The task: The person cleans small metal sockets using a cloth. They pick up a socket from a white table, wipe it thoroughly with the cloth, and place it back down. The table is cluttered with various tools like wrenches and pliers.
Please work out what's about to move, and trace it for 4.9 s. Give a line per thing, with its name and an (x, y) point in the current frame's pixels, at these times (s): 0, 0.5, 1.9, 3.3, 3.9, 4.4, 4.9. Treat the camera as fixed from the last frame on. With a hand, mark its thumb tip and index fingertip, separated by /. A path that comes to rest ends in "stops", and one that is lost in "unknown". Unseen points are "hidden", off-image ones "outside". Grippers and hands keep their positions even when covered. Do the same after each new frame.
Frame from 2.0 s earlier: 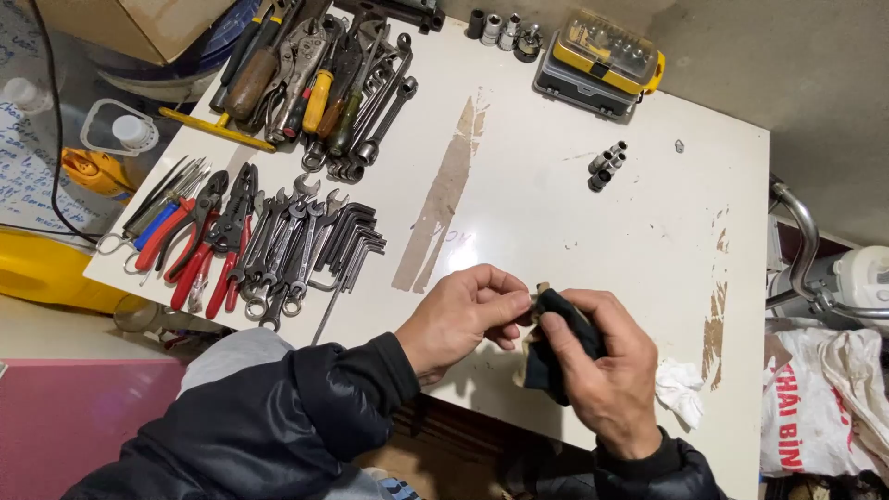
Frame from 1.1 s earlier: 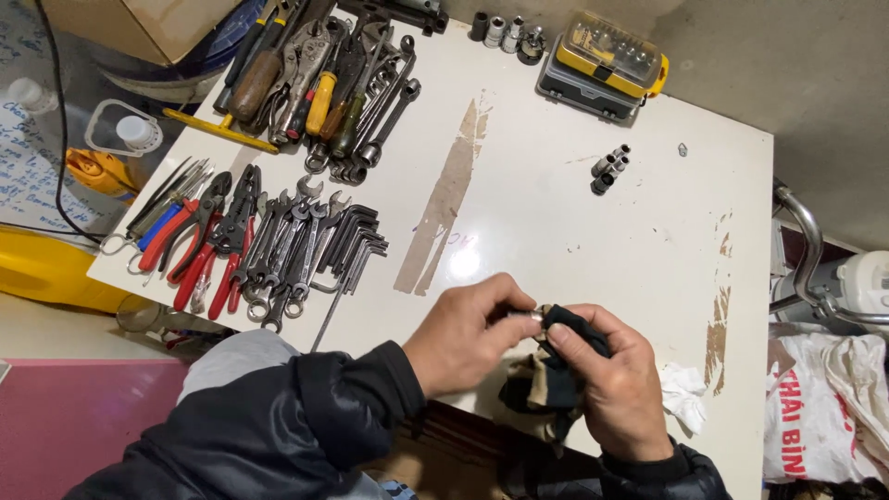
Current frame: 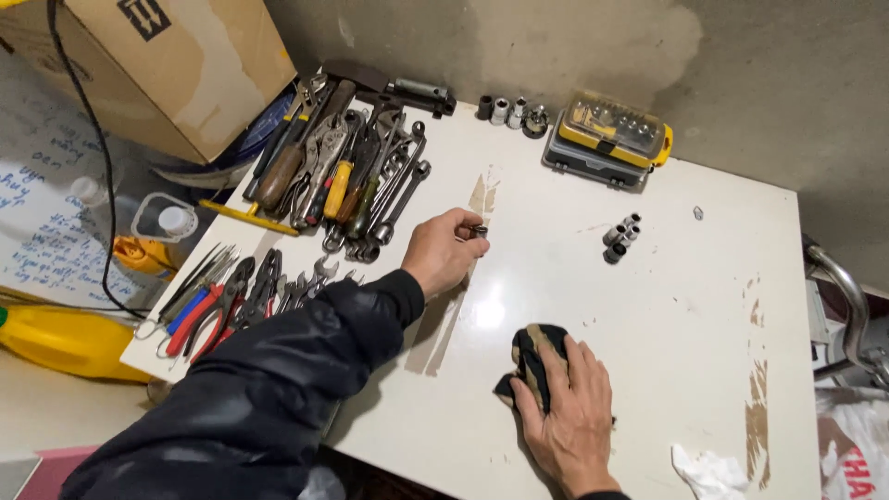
camouflage cloth: (535, 361) (538, 357) (537, 373) stops
small steel socket: (478, 231) (480, 148) (468, 93) hidden hidden hidden hidden
left hand: (486, 243)/(481, 225) (483, 157)/(478, 146) (467, 105)/(464, 88) (492, 108)/(490, 96) (490, 110)/(492, 91) (503, 106)/(497, 100) (503, 109)/(503, 95)
right hand: (518, 384)/(542, 341) (516, 375)/(545, 340) (513, 405)/(538, 374) (513, 410)/(539, 373) (514, 418)/(537, 378) stops

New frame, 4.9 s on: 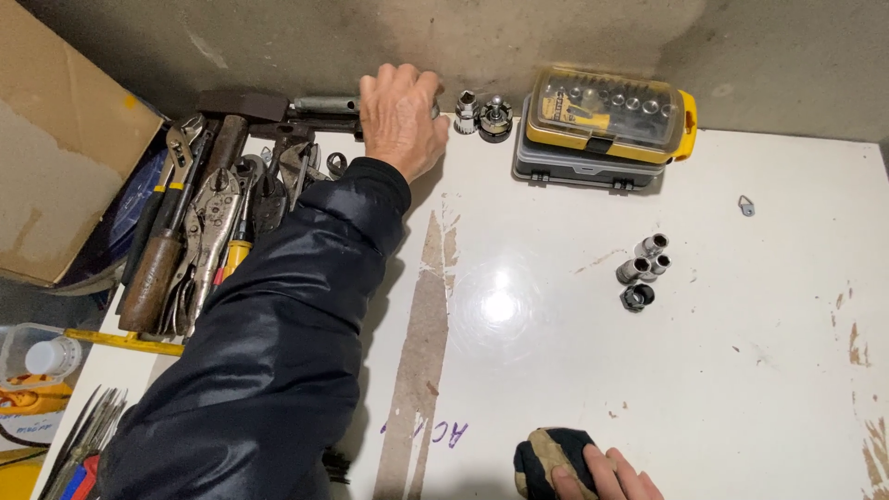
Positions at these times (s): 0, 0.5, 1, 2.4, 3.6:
left hand: (438, 114)/(433, 94) (470, 106)/(455, 99) (456, 109)/(450, 95) (509, 129)/(473, 105) (496, 148)/(496, 126)

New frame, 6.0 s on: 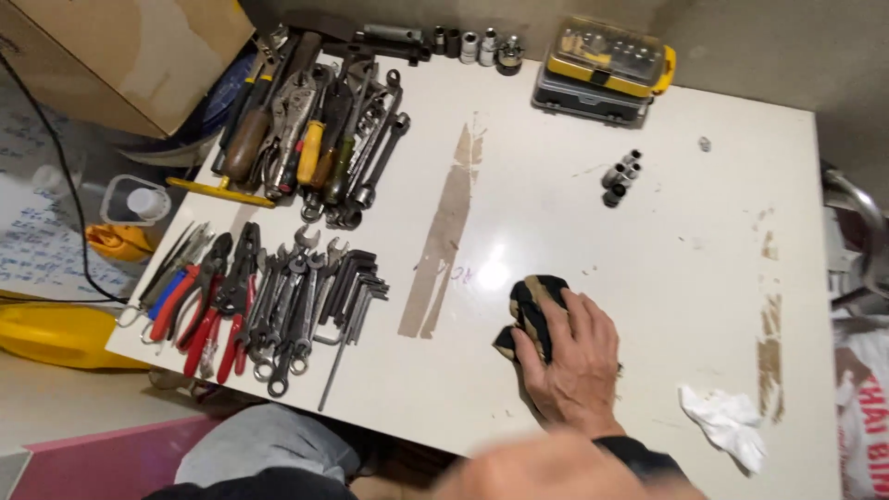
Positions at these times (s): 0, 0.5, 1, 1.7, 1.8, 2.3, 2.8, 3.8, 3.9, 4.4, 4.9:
camouflage cloth: (535, 317) (530, 319) (536, 337) (534, 318) (535, 319) (534, 317) (535, 313) (539, 306) (542, 303) stops
left hand: outside (529, 416)/(516, 424) (507, 414)/(515, 406) (505, 415)/(507, 398) (500, 419)/(499, 418) (502, 423)/(508, 419) (513, 436)/(512, 428) (432, 74)/(436, 74) (424, 53)/(430, 53) (430, 37)/(430, 24) (438, 42)/(435, 23)
right hand: (519, 333)/(542, 291) (518, 363)/(537, 301) (524, 374)/(536, 312) (521, 338)/(550, 300) (521, 338)/(550, 301) (517, 336)/(547, 298) (516, 336)/(548, 296) (520, 326)/(551, 286) (522, 321)/(553, 284) stops

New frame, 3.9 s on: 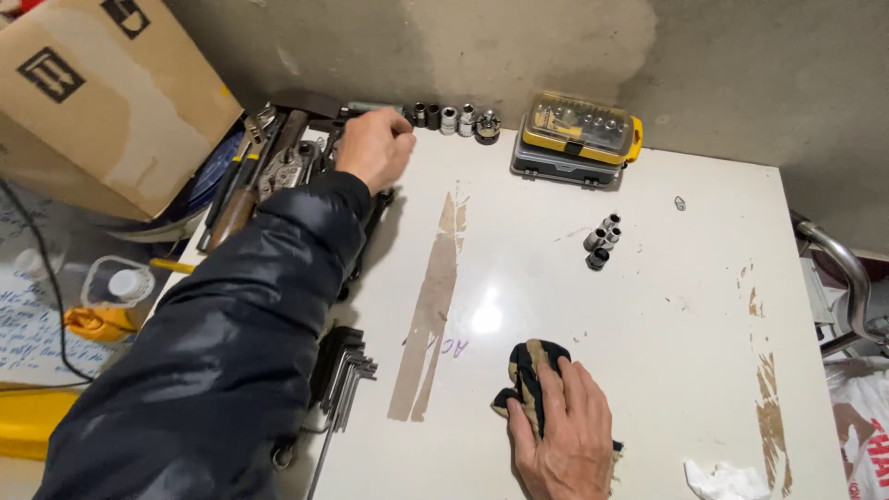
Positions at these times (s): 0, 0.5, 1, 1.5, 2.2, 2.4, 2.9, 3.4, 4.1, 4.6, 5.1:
camouflage cloth: (532, 382) (537, 369) (535, 371) (534, 368) stops
small steel socket: (420, 114) (420, 114) (421, 110) (419, 106) (423, 108) (424, 110) (425, 125) hidden hidden (436, 133) (436, 133)
left hand: (404, 138)/(411, 136) (411, 115)/(410, 103) (419, 117)/(415, 100) (415, 110)/(415, 98) (422, 113)/(418, 95) (422, 115)/(422, 96) (422, 128)/(421, 108) (441, 118)/(446, 102) (446, 121)/(445, 114) (416, 111)/(426, 118) (410, 105)/(434, 101)

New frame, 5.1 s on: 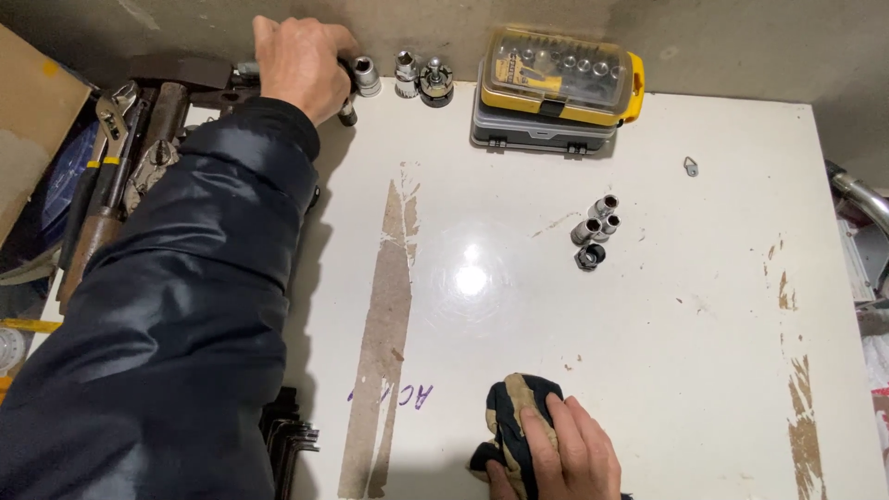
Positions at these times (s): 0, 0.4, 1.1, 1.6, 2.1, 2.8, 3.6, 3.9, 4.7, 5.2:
small steel socket: (347, 115) (347, 115) (347, 115) (347, 115) (347, 115) (347, 115) (347, 115) (347, 115) (335, 92) (334, 96)
left hand: (320, 63)/(354, 55) (367, 71)/(362, 51) (403, 63)/(393, 63) (378, 64)/(373, 63) (450, 96)/(412, 71) (443, 91)/(415, 64) (401, 97)/(397, 53) (320, 69)/(313, 68) (346, 106)/(311, 79) (311, 103)/(307, 78)

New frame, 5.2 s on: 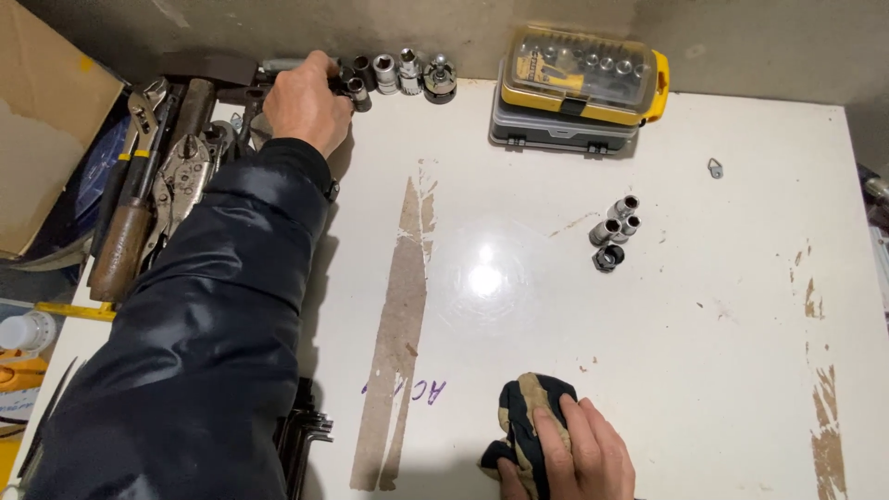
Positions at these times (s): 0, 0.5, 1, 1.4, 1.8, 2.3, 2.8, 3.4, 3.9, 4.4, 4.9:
camouflage cloth: (532, 424) (531, 423) (531, 422) (532, 420) (531, 419) (531, 419) (530, 421) (535, 434) (542, 441) (553, 442) (554, 444)
left hand: (333, 100)/(330, 75) (366, 105)/(343, 85) (365, 99)/(346, 68) (373, 97)/(346, 63) (373, 96)/(349, 64) (373, 95)/(351, 62) (369, 101)/(341, 64) (573, 247)/(572, 222) (610, 283)/(589, 243) (629, 282)/(594, 257) (621, 277)/(597, 256)
right hand: (501, 455)/(539, 412) (501, 452)/(539, 413) (501, 451)/(538, 412) (502, 451)/(538, 411) (502, 450)/(538, 410) (502, 450)/(538, 410) (500, 455)/(537, 411) (506, 460)/(544, 422) (510, 472)/(550, 423) (510, 472)/(550, 422) (515, 476)/(552, 430)

